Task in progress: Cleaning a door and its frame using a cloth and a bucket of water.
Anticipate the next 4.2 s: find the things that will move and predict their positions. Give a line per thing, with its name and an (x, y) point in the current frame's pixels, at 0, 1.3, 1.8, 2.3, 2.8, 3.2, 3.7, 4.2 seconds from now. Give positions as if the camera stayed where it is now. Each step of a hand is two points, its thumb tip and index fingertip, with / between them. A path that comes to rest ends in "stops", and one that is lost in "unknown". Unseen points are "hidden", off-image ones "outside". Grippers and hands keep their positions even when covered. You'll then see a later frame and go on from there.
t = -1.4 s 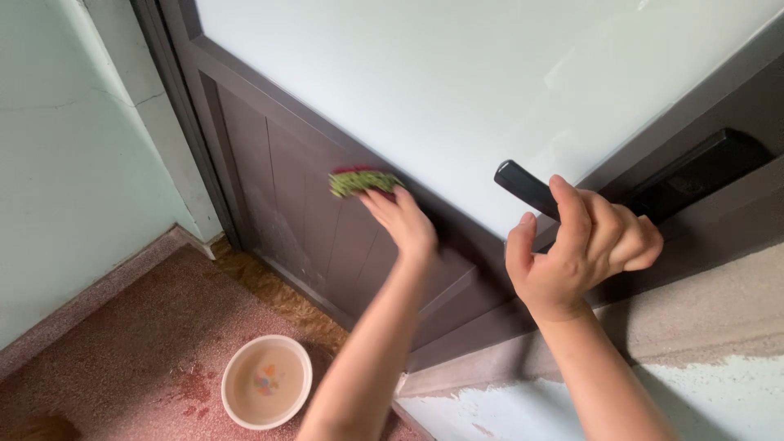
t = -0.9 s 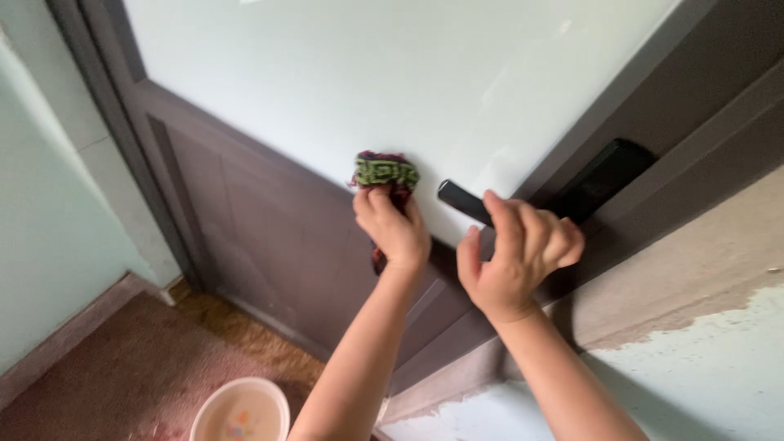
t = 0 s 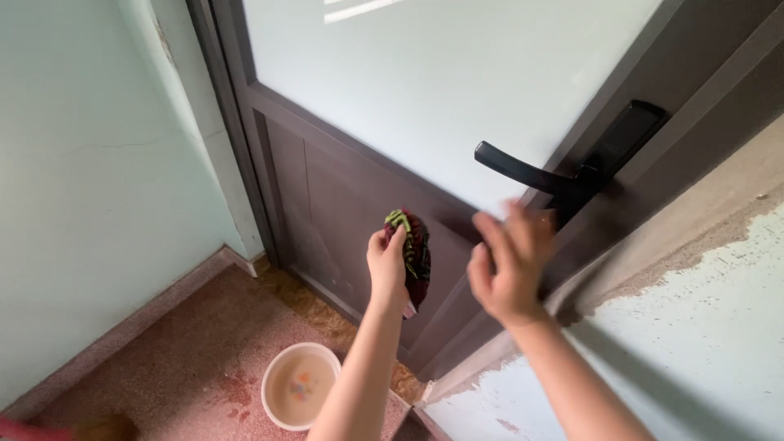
green, red and black patterned cloth: (410, 251) (360, 182) (364, 213) (373, 232) (289, 146) (326, 180) (303, 179) (283, 90)
left hand: (399, 227)/(400, 230) (381, 192)/(362, 169) (391, 220)/(380, 201) (388, 246)/(377, 220) (305, 155)/(291, 132) (342, 189)/(327, 167) (307, 180)/(296, 173) (295, 110)/(284, 85)
right hand: (479, 246)/(482, 215) (387, 214)/(387, 197) (366, 252)/(360, 207) (366, 284)/(368, 225) (363, 286)/(360, 229) (364, 287)/(360, 232) (361, 283)/(357, 238) (319, 245)/(305, 208)

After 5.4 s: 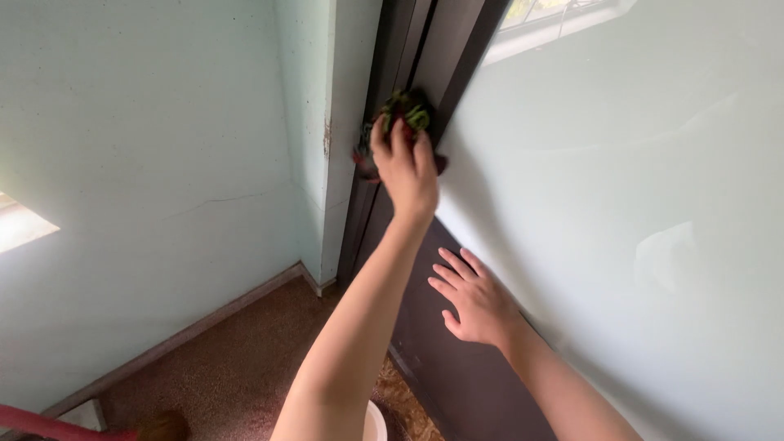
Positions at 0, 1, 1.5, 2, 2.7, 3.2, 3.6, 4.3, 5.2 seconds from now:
green, red and black patterned cloth: (402, 126) (367, 151) (421, 67) (396, 190) (362, 183) (396, 230) (409, 279) (334, 297) (313, 231)
left hand: (420, 143)/(396, 125) (391, 147)/(367, 143) (461, 80)/(439, 57) (410, 199)/(398, 188) (378, 179)/(359, 182) (411, 228)/(394, 224) (412, 276)/(383, 271) (330, 313)/(345, 304) (305, 317)/(313, 312)
right hand: (446, 312)/(434, 278) (451, 313)/(444, 286) (449, 301)/(442, 271) (446, 303)/(439, 275) (447, 299)/(444, 274) (447, 305)/(440, 279) (438, 279)/(436, 267) (342, 309)/(323, 289) (322, 242)/(309, 233)

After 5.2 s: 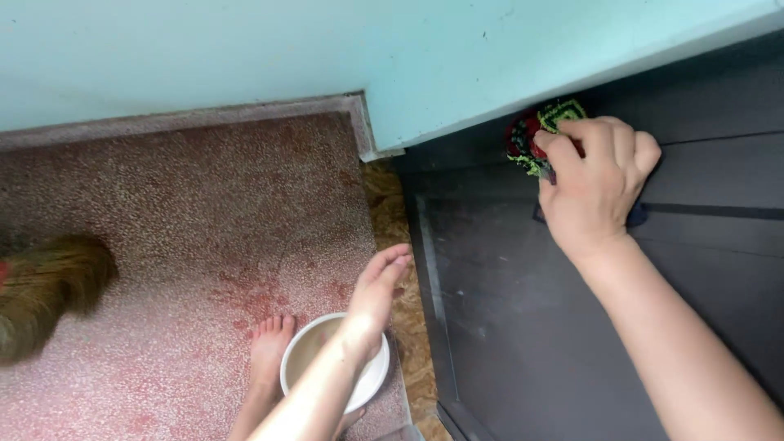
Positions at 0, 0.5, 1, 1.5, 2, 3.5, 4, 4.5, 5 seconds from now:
green, red and black patterned cloth: (545, 138) (470, 139) (439, 154) (451, 149) (416, 163) (417, 158) (409, 175) (434, 211) (509, 206)
left hand: (402, 259)/(409, 248) (388, 251)/(396, 240) (375, 236)/(382, 227) (368, 252)/(375, 241) (349, 241)/(355, 234) (333, 266)/(333, 266) (327, 263)/(328, 261) (369, 264)/(371, 260) (517, 237)/(496, 188)
right hand: (543, 172)/(536, 140) (473, 151)/(461, 144) (443, 161)/(433, 151) (465, 165)/(449, 140) (425, 168)/(418, 156) (431, 161)/(424, 149) (416, 178)/(414, 171) (435, 224)/(451, 198) (498, 251)/(512, 218)

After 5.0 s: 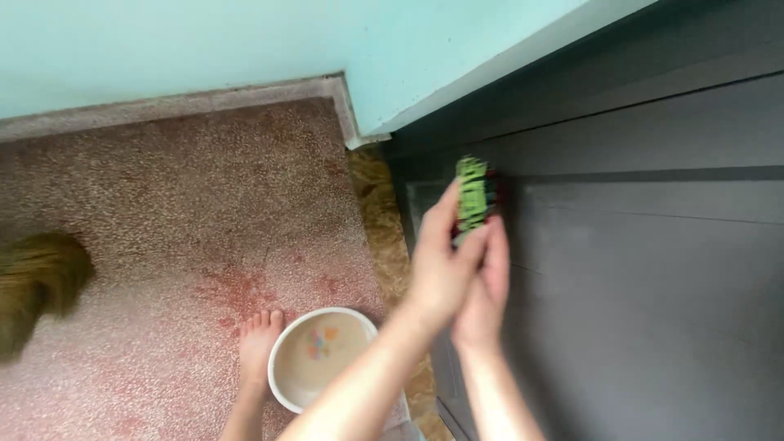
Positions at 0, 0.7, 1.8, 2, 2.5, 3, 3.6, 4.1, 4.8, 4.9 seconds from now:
green, red and black patterned cloth: (475, 200) (446, 147) (466, 164) (428, 178) (427, 147) (383, 153) (380, 168) (379, 148) (374, 158) (377, 167)
left hand: (483, 232)/(460, 180) (454, 165)/(443, 146) (476, 195)/(468, 159) (436, 198)/(426, 177) (376, 217)/(384, 205) (349, 239)/(354, 229) (348, 236)/(353, 229) (357, 254)/(362, 247) stops
right hand: (463, 248)/(481, 211) (458, 273)/(478, 242) (464, 259)/(450, 242) (450, 234)/(452, 214) (428, 189)/(407, 165) (385, 172)/(382, 165) (387, 187)/(381, 177) (383, 169)/(379, 161) (379, 177)/(379, 169) (381, 187)/(381, 182)

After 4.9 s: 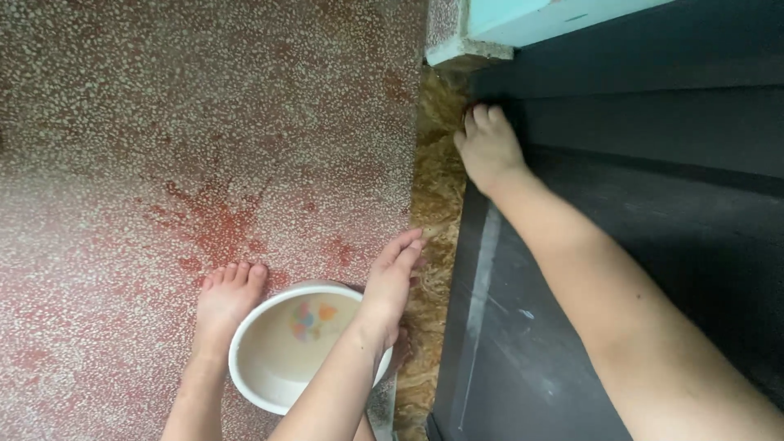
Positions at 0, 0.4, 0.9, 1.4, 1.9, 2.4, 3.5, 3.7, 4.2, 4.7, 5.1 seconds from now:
green, red and black patterned cloth: (477, 113) (482, 141) (481, 165) (482, 226) (467, 313) (460, 305) (523, 163) (498, 215) (512, 157) (484, 269) (484, 291)
left hand: (417, 246)/(423, 234) (404, 256)/(410, 243) (406, 274)/(413, 264) (422, 297)/(428, 285) (420, 301)/(427, 289) (426, 302)/(434, 289) (426, 300)/(432, 286) (427, 298)/(433, 284) (423, 297)/(427, 284) (426, 298)/(431, 287) (434, 310)/(440, 298)
right hand: (472, 146)/(472, 137) (479, 175)/(478, 165) (483, 203)/(477, 189) (483, 253)/(483, 248) (475, 344)/(473, 336) (465, 336)/(462, 323) (512, 191)/(508, 174) (495, 241)/(497, 226) (504, 179)/(503, 163) (490, 288)/(486, 272) (486, 317)/(485, 299)

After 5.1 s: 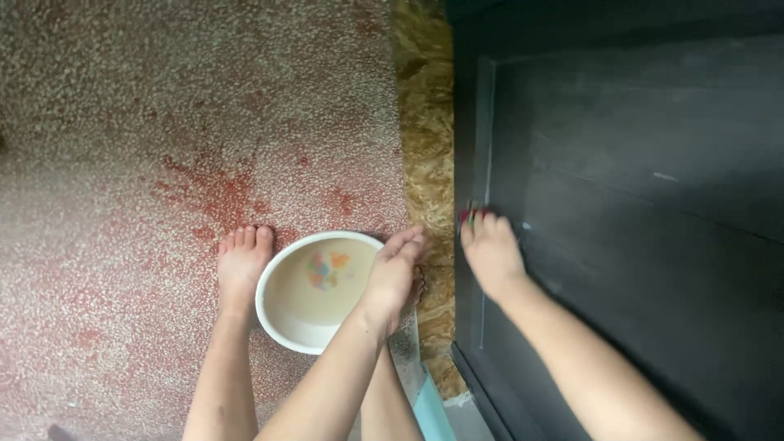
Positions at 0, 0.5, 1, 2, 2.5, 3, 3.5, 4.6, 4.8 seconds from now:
green, red and black patterned cloth: (474, 217) (479, 197) (483, 167) (478, 173) (474, 116) (479, 166) (484, 279) (468, 212) (459, 278)
left hand: (419, 238)/(426, 228) (434, 246)/(439, 235) (437, 251)/(442, 241) (419, 247)/(425, 238) (403, 233)/(407, 226) (395, 245)/(398, 236) (465, 295)/(458, 272) (462, 259)/(457, 250) (446, 253)/(442, 246)
right hand: (479, 241)/(477, 224) (477, 224)/(477, 207) (484, 202)/(481, 182) (473, 209)/(474, 164) (484, 148)/(489, 87) (500, 185)/(509, 151) (470, 291)/(488, 284) (482, 222)/(472, 211) (472, 280)/(462, 267)

